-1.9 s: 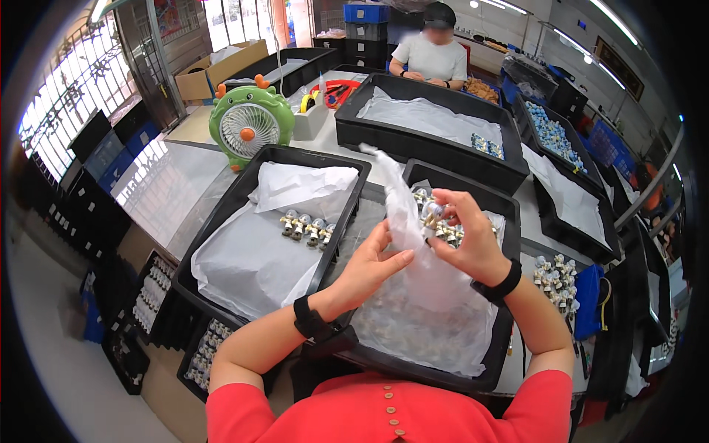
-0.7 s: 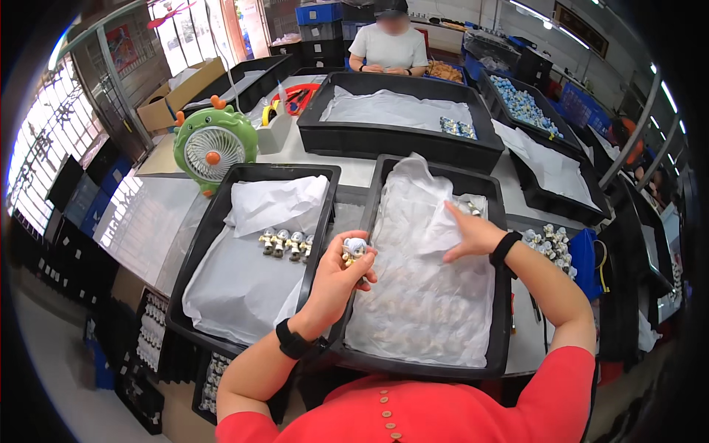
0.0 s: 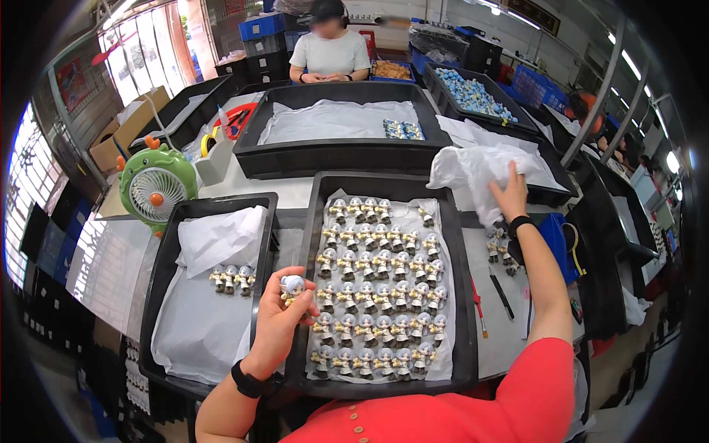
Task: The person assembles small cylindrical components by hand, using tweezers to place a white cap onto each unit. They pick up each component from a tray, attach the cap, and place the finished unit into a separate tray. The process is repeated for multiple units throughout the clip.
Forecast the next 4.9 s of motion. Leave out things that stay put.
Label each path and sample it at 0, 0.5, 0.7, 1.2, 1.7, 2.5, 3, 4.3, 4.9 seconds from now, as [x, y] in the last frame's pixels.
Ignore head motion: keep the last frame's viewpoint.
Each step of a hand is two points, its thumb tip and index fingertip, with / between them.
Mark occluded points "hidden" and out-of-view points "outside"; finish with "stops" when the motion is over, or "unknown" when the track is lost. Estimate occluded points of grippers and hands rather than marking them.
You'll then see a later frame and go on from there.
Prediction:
translucent white tissue sheet: [471, 175] [475, 179] [509, 194] [523, 201] [534, 208] stops
white and gold figurine: [291, 290] [293, 288] [293, 289] [285, 285] [313, 288] [298, 295] [306, 293] stops
left hand: [308, 293]/[301, 270] [302, 292]/[295, 273] [303, 293]/[295, 273] [290, 287]/[282, 271] [321, 300]/[314, 262] [311, 289]/[309, 262] [302, 284]/[312, 263] [314, 294]/[324, 265] [302, 286]/[324, 266]
right hand: [492, 185]/[514, 160] [490, 204]/[489, 201] [526, 205]/[531, 202] [531, 209]/[533, 210] [447, 182]/[441, 177] [327, 314]/[309, 269] [330, 315]/[314, 267] [330, 317]/[317, 268] [331, 322]/[320, 248]

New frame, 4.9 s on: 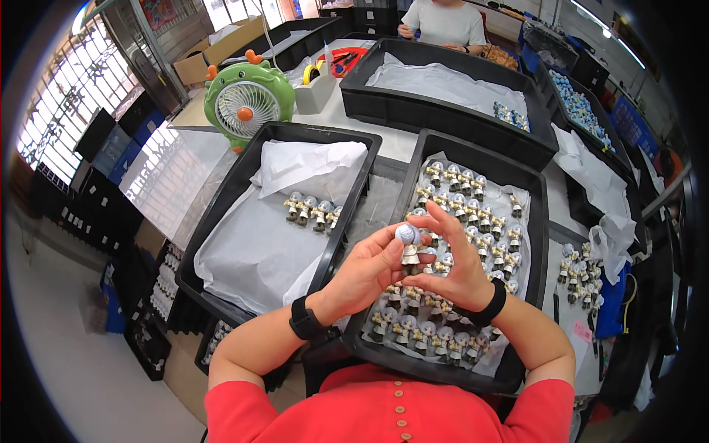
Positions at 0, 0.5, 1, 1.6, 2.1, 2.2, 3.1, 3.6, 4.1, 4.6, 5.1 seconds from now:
white and gold figurine: [409, 246] [406, 241] [406, 233] [319, 211] [285, 202] [284, 201] stops
white and gold figurine: hidden hidden hidden hidden hidden hidden [436, 221] [431, 233] [423, 240] stops
left hand: [399, 237]/[422, 224] [392, 230]/[414, 223] [392, 226]/[413, 210] [276, 215]/[285, 200] [285, 200]/[280, 190] [282, 199]/[278, 189] [398, 254]/[410, 229] [426, 252]/[429, 213] [413, 247]/[414, 211] [406, 243]/[408, 228] [403, 240]/[405, 226]
right hand: [409, 284]/[429, 204] [412, 277]/[424, 231] [422, 261]/[428, 249] [430, 245]/[429, 238] [431, 242]/[429, 236] [430, 237]/[429, 231] [430, 238]/[444, 213] [426, 252]/[431, 213] [419, 277]/[425, 215] [416, 274]/[429, 218] [416, 272]/[427, 223]

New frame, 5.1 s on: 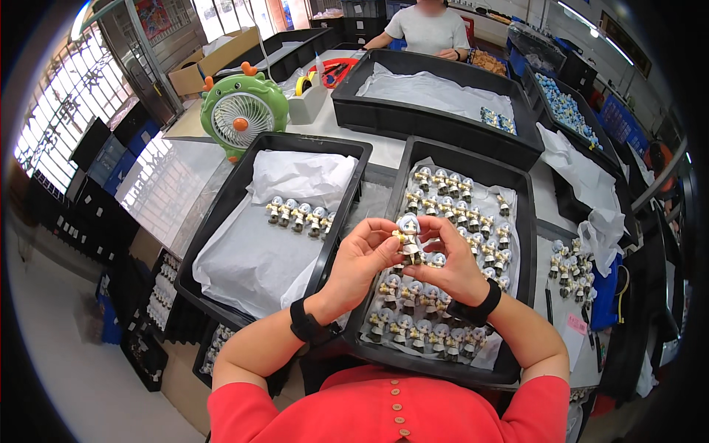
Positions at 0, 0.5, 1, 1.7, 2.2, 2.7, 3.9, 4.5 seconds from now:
white and gold figurine: [409, 238] [412, 238] [412, 252] [411, 246] [407, 237] [401, 235] [415, 242] [420, 247]
left hand: [394, 239]/[396, 227] [394, 240]/[400, 223] [415, 270]/[417, 223] [399, 242]/[415, 228] [396, 236]/[413, 223] [387, 232]/[399, 218] [401, 249]/[411, 215] [412, 266]/[412, 215]
right hand: [408, 271]/[417, 224] [413, 266]/[425, 221] [418, 264]/[418, 250] [405, 279]/[418, 227] [408, 272]/[422, 225] [412, 265]/[426, 245] [429, 246]/[431, 230] [430, 241]/[438, 227]

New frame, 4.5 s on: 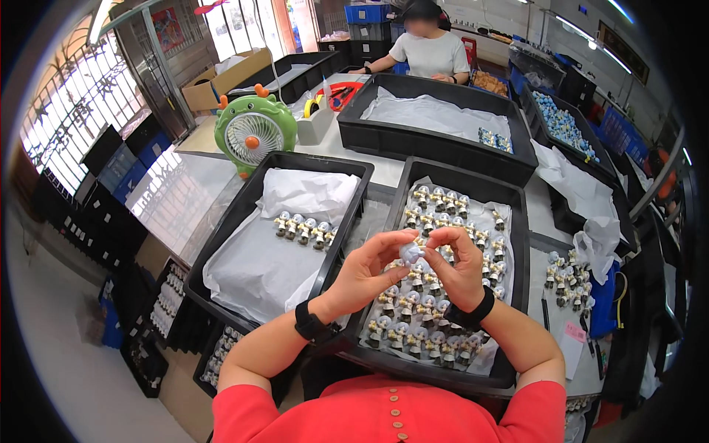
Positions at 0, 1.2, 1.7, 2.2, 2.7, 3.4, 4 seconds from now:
white and gold figurine: [412, 251] hidden [274, 216] stops
white and gold figurine: hidden [399, 240] [399, 240] [399, 240] [404, 234] [413, 245] [404, 248]
left hand: [407, 272]/[408, 226] [264, 242]/[272, 225] [278, 217]/[272, 201] [274, 215]/[272, 208] [349, 236]/[357, 218] [419, 265]/[415, 226] [410, 271]/[405, 232]
right hand: [425, 251]/[432, 238] [420, 254]/[418, 241] [425, 252]/[423, 242] [432, 237]/[431, 230] [404, 245]/[413, 224] [418, 261]/[425, 232] [408, 282]/[411, 232]

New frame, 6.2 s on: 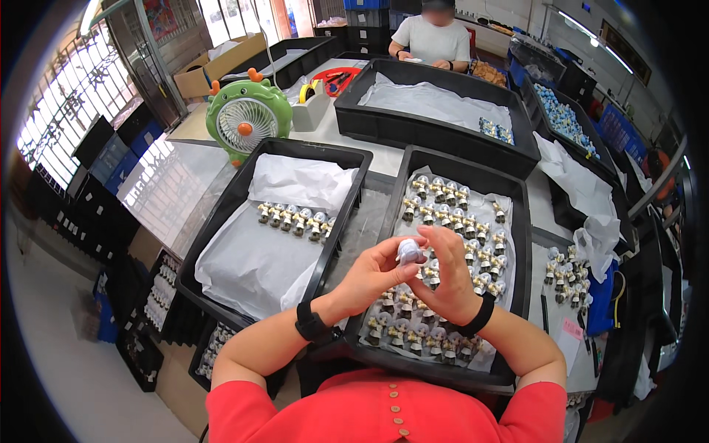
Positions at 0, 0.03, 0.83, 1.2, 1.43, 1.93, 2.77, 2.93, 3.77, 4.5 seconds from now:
white and gold figurine: [410, 254] [410, 254] [407, 248] [409, 245] [403, 246] [252, 211] [255, 210] hidden hidden hidden
white tissue liner sheet: [301, 183] [301, 183] [301, 183] [301, 183] [301, 183] [301, 183] [301, 183] [301, 183] [299, 179] [250, 237]
left hand: [416, 267]/[425, 241] [417, 268]/[425, 241] [386, 229]/[422, 239] [388, 230]/[420, 234] [396, 234]/[409, 234] [255, 217]/[252, 208] [249, 207]/[253, 203] [253, 200]/[254, 196] [260, 165]/[257, 150] [201, 224]/[205, 208]
right hand: [414, 273]/[424, 229] [415, 272]/[426, 226] [407, 279]/[415, 226] [410, 277]/[416, 229] [410, 278]/[414, 231] [415, 263]/[415, 234] [418, 263]/[413, 246] [419, 264]/[414, 249] [418, 263]/[414, 251] [397, 280]/[392, 269]

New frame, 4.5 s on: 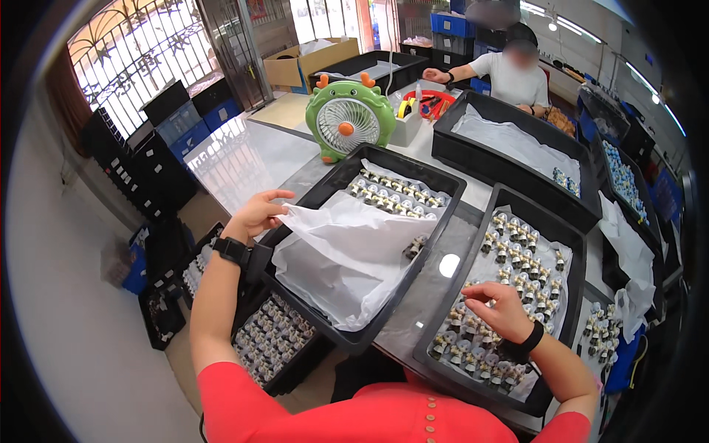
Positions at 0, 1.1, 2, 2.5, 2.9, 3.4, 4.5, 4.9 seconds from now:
white and gold figurine: hidden hidden hidden hidden [487, 300] [487, 300] [484, 292] [501, 278]
white tissue liner sheet: [352, 235] [341, 247] [350, 253] [344, 254] [351, 259] [350, 257] [355, 253] [355, 253]
left hand: [287, 210]/[293, 195] [314, 281]/[315, 268] [401, 278]/[412, 258] [395, 272]/[409, 256] [367, 245]/[350, 220] [371, 250]/[350, 217] [481, 283]/[485, 258] [495, 294]/[497, 258]
right hand: [471, 303]/[468, 293] [377, 283]/[381, 281] [382, 356]/[376, 339] [454, 374]/[446, 357] [477, 368]/[472, 348] [503, 314]/[504, 303] [479, 303]/[482, 281] [490, 291]/[503, 264]

